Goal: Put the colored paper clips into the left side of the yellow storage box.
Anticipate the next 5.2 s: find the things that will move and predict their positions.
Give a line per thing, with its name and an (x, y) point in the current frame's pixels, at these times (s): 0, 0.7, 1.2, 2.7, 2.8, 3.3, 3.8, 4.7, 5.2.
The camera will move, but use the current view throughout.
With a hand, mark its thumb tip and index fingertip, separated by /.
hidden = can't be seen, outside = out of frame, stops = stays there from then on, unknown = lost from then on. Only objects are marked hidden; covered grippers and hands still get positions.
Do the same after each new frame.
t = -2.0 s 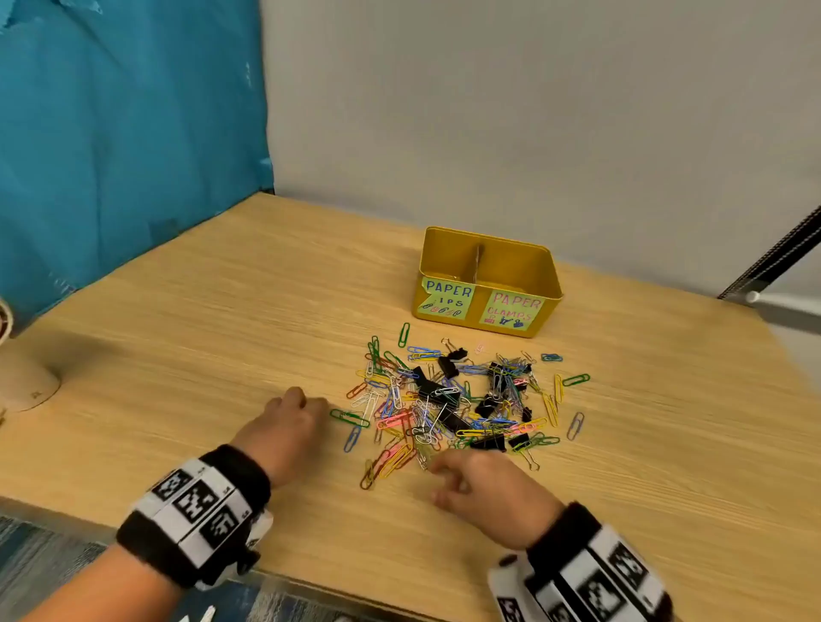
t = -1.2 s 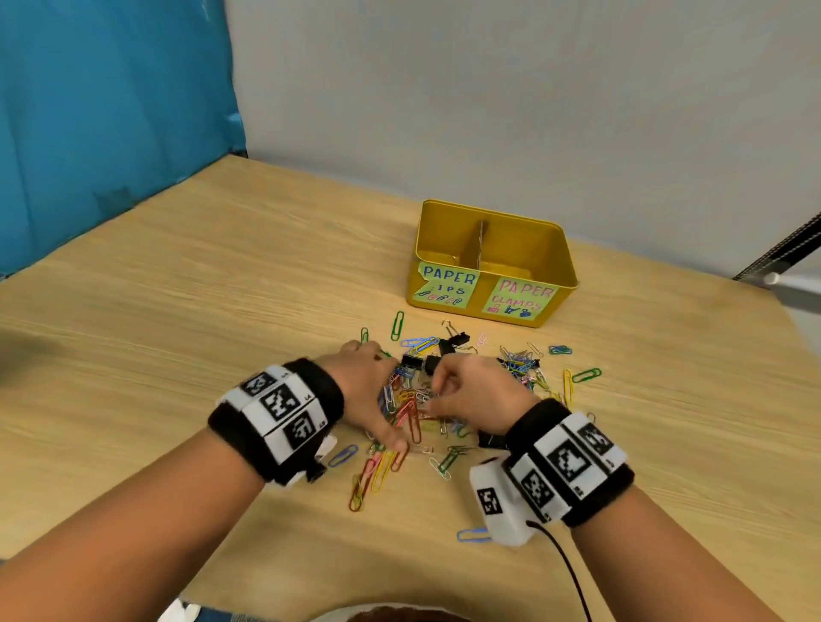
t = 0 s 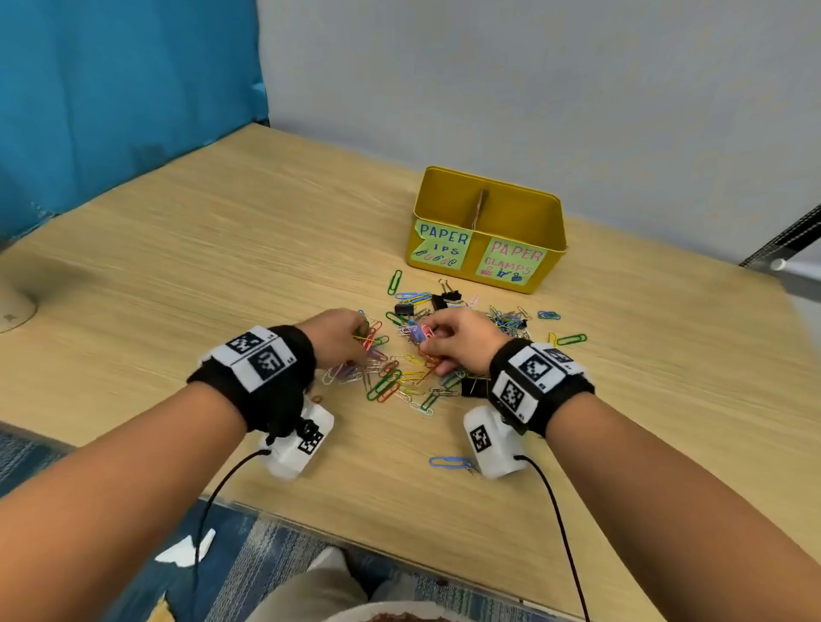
bunch of colored paper clips: (398, 337) (455, 169) (432, 208) hidden hidden hidden hidden hidden hidden
bunch of colored paper clips: hidden hidden (392, 362) (368, 359) (363, 362) (388, 377) (393, 378) (397, 357) (408, 300)
left hand: (366, 358)/(364, 346) (451, 197)/(456, 195) (381, 236)/(398, 232) (323, 381)/(330, 347) (310, 404)/(322, 363) (367, 372)/(375, 351) (369, 421)/(382, 357) (367, 365)/(379, 354) (371, 316)/(382, 311)
right hand: (421, 348)/(414, 333) (456, 184)/(451, 173) (420, 242)/(413, 247) (383, 334)/(361, 330) (386, 351)/(367, 357) (422, 384)/(412, 370) (430, 415)/(418, 403) (403, 359)/(393, 348) (424, 314)/(423, 310)

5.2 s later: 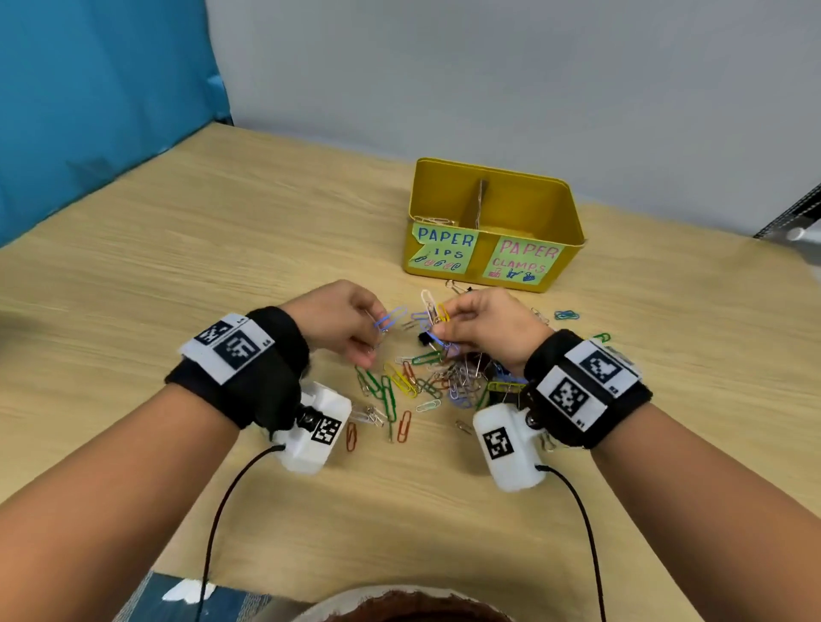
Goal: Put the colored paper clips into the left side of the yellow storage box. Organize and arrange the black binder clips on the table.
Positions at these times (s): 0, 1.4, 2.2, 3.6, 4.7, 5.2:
bunch of colored paper clips: (413, 317) (434, 219) hidden hidden hidden hidden
bunch of colored paper clips: (400, 382) (401, 401) (411, 401) (440, 233) (441, 216) (441, 216)
left hand: (372, 340)/(384, 334) (363, 434)/(382, 381) (388, 442)/(417, 367) (417, 243)/(417, 230) (456, 189)/(454, 177) (471, 290)/(483, 268)
right hand: (433, 332)/(432, 328) (459, 374)/(430, 366) (440, 393)/(429, 354) (459, 254)/(460, 240) (468, 334)/(463, 324) (464, 340)/(463, 310)

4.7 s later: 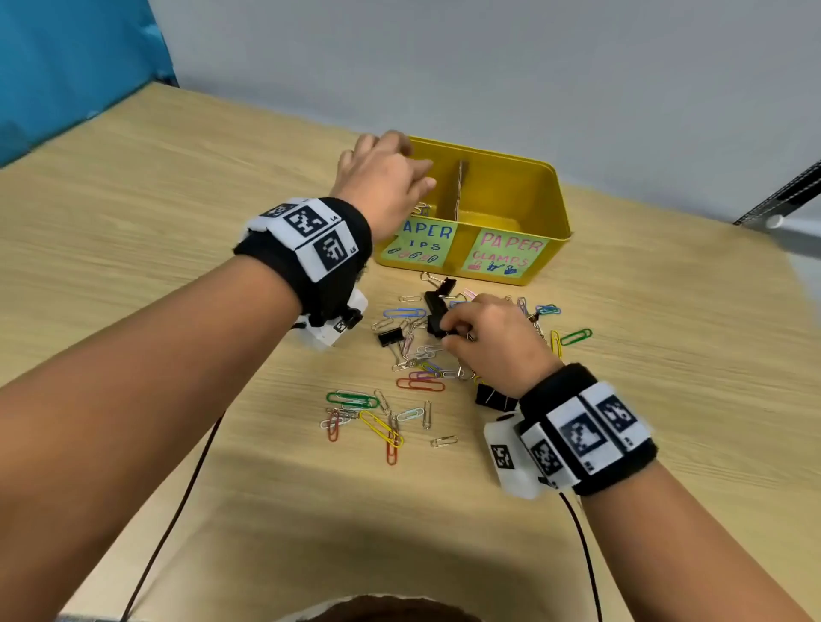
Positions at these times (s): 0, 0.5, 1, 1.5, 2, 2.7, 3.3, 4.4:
largest black binder clip: (440, 326) (434, 332) (387, 343) (326, 325) (282, 312) stops
black binder clip: hidden hidden (455, 356) (438, 336) (379, 337) (358, 341) (336, 345) (278, 345)
small black binder clip: (390, 336) (390, 336) (390, 336) (390, 336) hidden hidden hidden (332, 313)
left hand: (433, 177)/(431, 160) (448, 290)/(462, 264) (378, 349)/(405, 312) (349, 284)/(337, 279) (364, 328)/(346, 322) (369, 342)/(372, 340) (351, 357)/(342, 323) (341, 298)/(331, 295)
right hand: (445, 337)/(439, 325) (441, 343)/(440, 308) (474, 341)/(453, 327) (455, 350)/(447, 313) (444, 353)/(391, 339) (416, 335)/(407, 335) (388, 344)/(360, 334) (407, 340)/(374, 329)

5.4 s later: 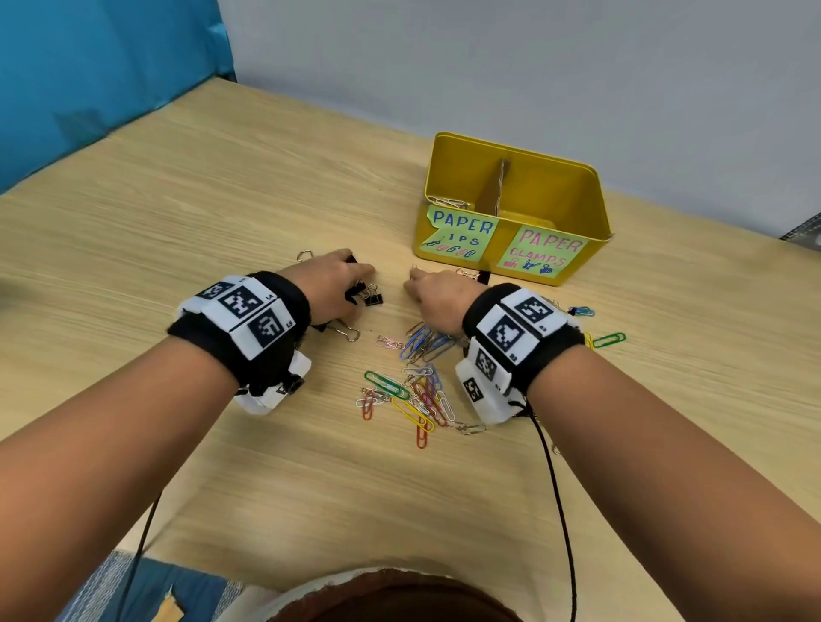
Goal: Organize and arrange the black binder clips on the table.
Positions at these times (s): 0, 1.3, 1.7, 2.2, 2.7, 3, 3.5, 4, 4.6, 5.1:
large bunch of colored paper clips: hidden (428, 401) (425, 399) (425, 399) (432, 402) (447, 406) stops
black binder clip: hidden (452, 297) (383, 287) stops
medium black binder clip: (468, 288) (468, 288) (468, 288) (468, 288) (468, 288) (468, 288) (443, 280) (434, 277) (421, 274) (421, 274)
light blue binder clip: hidden hidden hidden hidden hidden hidden (511, 379) (511, 379) (500, 379) (498, 314)
medium black binder clip: hidden (476, 323) (472, 327) (440, 366) (462, 307) hidden hidden hidden (398, 274) (398, 274)
left hand: (358, 311)/(372, 266) (404, 368)/(457, 342) (419, 340)/(454, 323) (408, 352)/(441, 323) (421, 387)/(447, 374) (438, 330)/(469, 312) (418, 301)/(451, 277) (421, 304)/(455, 266) (472, 382)/(470, 352) (493, 350)/(487, 355)
right hand: (433, 300)/(417, 295) (478, 271)/(457, 277) (492, 312)/(466, 309) (442, 353)/(452, 335) (472, 279)/(463, 275) (514, 307)/(492, 300) (523, 313)/(495, 292) (502, 316)/(468, 311) (497, 389)/(493, 368) (535, 323)/(516, 307)

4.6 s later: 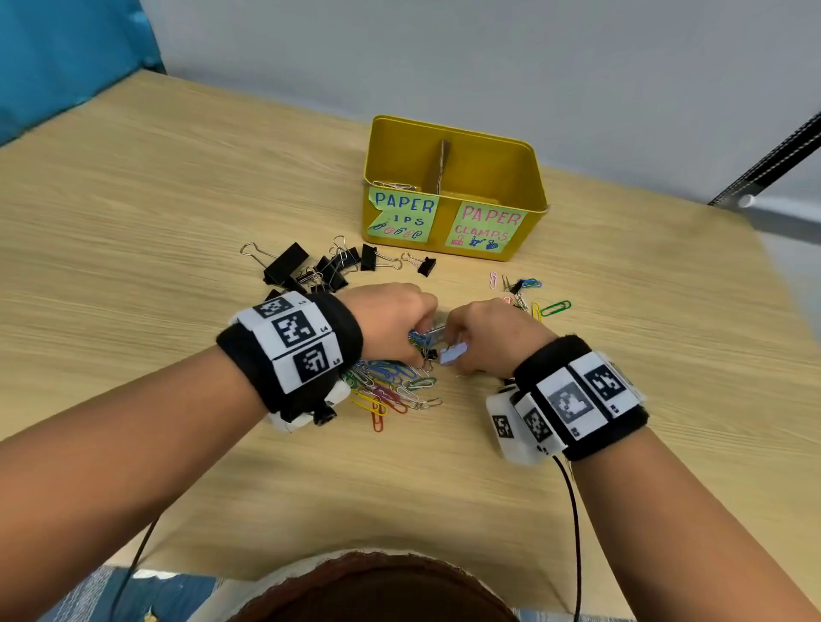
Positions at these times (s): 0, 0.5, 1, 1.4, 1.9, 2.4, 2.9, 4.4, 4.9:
large bunch of colored paper clips: (389, 385) (389, 385) (389, 385) (402, 383) (404, 381) (415, 383) (430, 388) stops
light blue binder clip: (453, 353) (447, 290) (442, 305) (442, 305) (442, 267) (435, 270) (435, 270) (447, 277) (449, 269)
wide black binder clip: (488, 359) (488, 359) (488, 359) (488, 359) (488, 359) (516, 283) (485, 271) stops
left hand: (424, 357)/(421, 329) (443, 325)/(439, 331) (393, 270)/(406, 220) (426, 349)/(441, 352) (429, 323)/(468, 285) (447, 346)/(459, 356) (444, 351)/(476, 318) (397, 316)/(449, 277) (467, 325)/(493, 294)
right hand: (450, 363)/(447, 344) (482, 296)/(464, 283) (489, 309)/(450, 302) (519, 305)/(486, 290) (482, 316)/(495, 316) (545, 262)/(526, 259) (490, 310)/(502, 319) (502, 325)/(480, 315) (536, 288)/(510, 272)

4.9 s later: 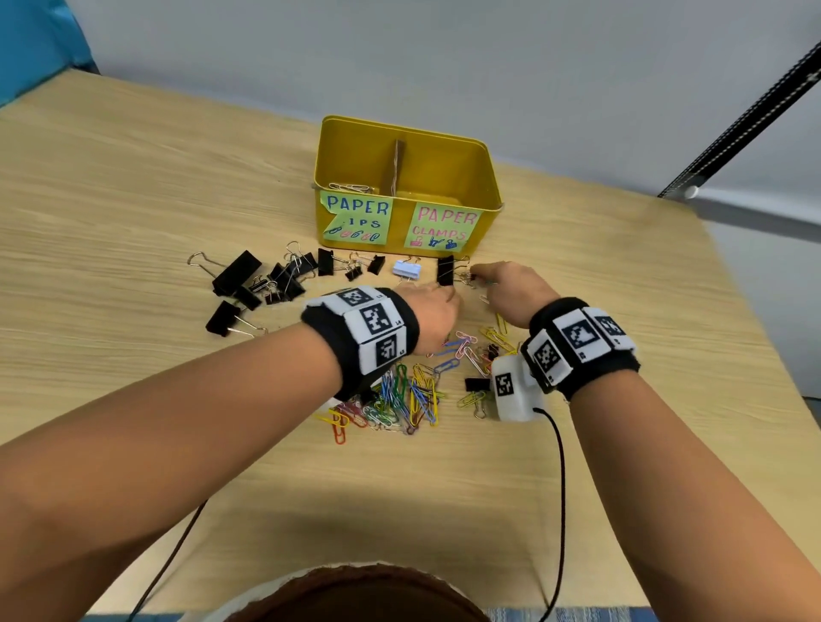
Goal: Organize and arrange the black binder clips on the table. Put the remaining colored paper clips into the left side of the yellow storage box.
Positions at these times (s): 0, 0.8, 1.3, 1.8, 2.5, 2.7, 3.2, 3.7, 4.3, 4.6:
large bunch of colored paper clips: (400, 396) (415, 398) (424, 394) (438, 425) (410, 410) (410, 410) (364, 415) (359, 425) (369, 409) (366, 399)
small black binder clip: (476, 385) (476, 385) (476, 385) (476, 385) (453, 361) (401, 297) (390, 288) stops
left hand: (429, 327)/(455, 294) (424, 352)/(461, 337) (407, 359)/(447, 348) (451, 415)/(458, 400) (454, 349)/(449, 352) (389, 286)/(393, 286) (328, 353)/(349, 331) (315, 429)/(321, 353) (367, 393)/(371, 351) (349, 370)/(359, 355)
right hand: (496, 286)/(471, 271) (508, 298)/(476, 295) (485, 339)/(465, 339) (475, 384)/(483, 389) (505, 338)/(473, 335) (540, 347)/(520, 340) (460, 330)/(434, 313) (444, 415)/(443, 364) (391, 389)/(391, 345) (416, 362)/(410, 348)

